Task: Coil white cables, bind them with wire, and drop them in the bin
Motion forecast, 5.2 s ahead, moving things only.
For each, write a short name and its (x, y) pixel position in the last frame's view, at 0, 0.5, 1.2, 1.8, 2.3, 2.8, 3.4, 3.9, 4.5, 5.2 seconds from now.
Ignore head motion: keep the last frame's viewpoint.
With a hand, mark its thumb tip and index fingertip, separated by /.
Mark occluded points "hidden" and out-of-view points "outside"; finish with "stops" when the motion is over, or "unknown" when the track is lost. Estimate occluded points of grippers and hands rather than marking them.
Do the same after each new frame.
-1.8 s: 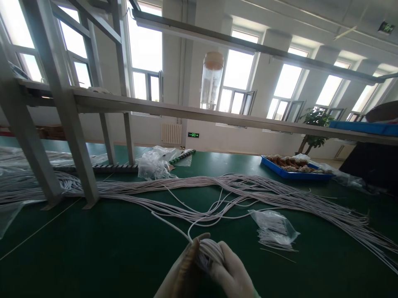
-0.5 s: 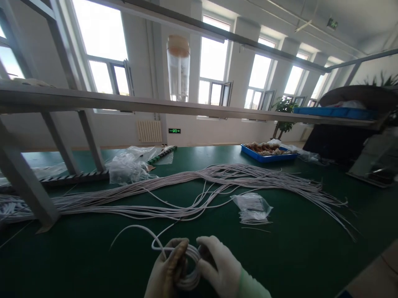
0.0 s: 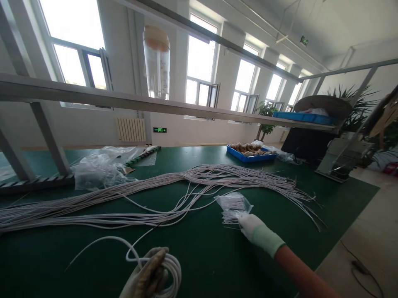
coiled white cable: (165, 283) (167, 289) (168, 291) (169, 284) (164, 286) (166, 291) (161, 289) (164, 290) (159, 294) (160, 292)
thin wire tie: (240, 224) (199, 251) (171, 271) (171, 266) (175, 239) (171, 246) (167, 252) (170, 258) (170, 255) (168, 250)
right hand: (243, 231)/(241, 228) (212, 257)/(201, 253) (182, 262)/(176, 267) (186, 262)/(173, 249) (173, 263)/(162, 248) (172, 248)/(164, 253) (184, 235)/(180, 235) (175, 262)/(169, 268) (169, 275)/(160, 274) (173, 263)/(166, 270)

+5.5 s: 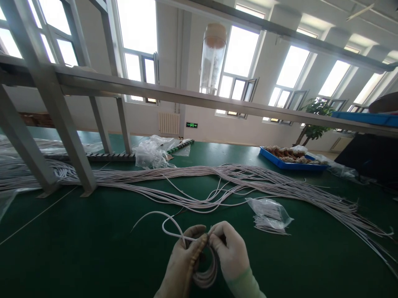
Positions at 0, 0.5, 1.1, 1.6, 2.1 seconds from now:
thin wire tie: (209, 233) (210, 237) (212, 241) stops
left hand: (206, 230)/(203, 231) (215, 241)/(208, 233) (210, 238)/(207, 233) (212, 237)/(209, 235) (208, 236)/(210, 236)
right hand: (213, 234)/(212, 241) (216, 235)/(213, 237) (215, 243)/(213, 242) stops

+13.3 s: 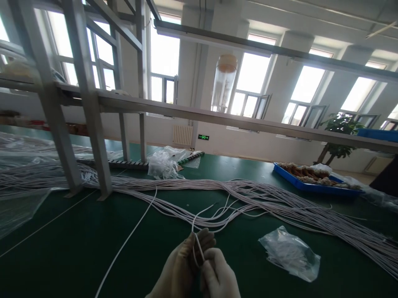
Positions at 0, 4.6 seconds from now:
long white cable: (197, 248) (182, 240)
left hand: (191, 235)/(198, 236) (178, 224)/(190, 225)
right hand: (200, 262)/(199, 263) (204, 269)/(206, 283)

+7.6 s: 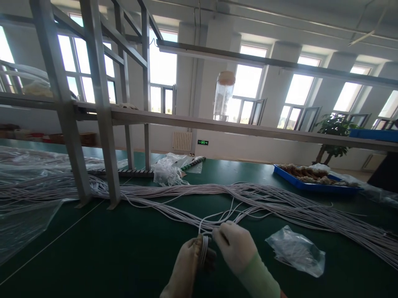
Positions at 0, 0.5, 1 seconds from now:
long white cable: (204, 250) (194, 239) (191, 236)
right hand: (215, 231)/(217, 242) (204, 279)/(207, 295) (211, 261)/(212, 270)

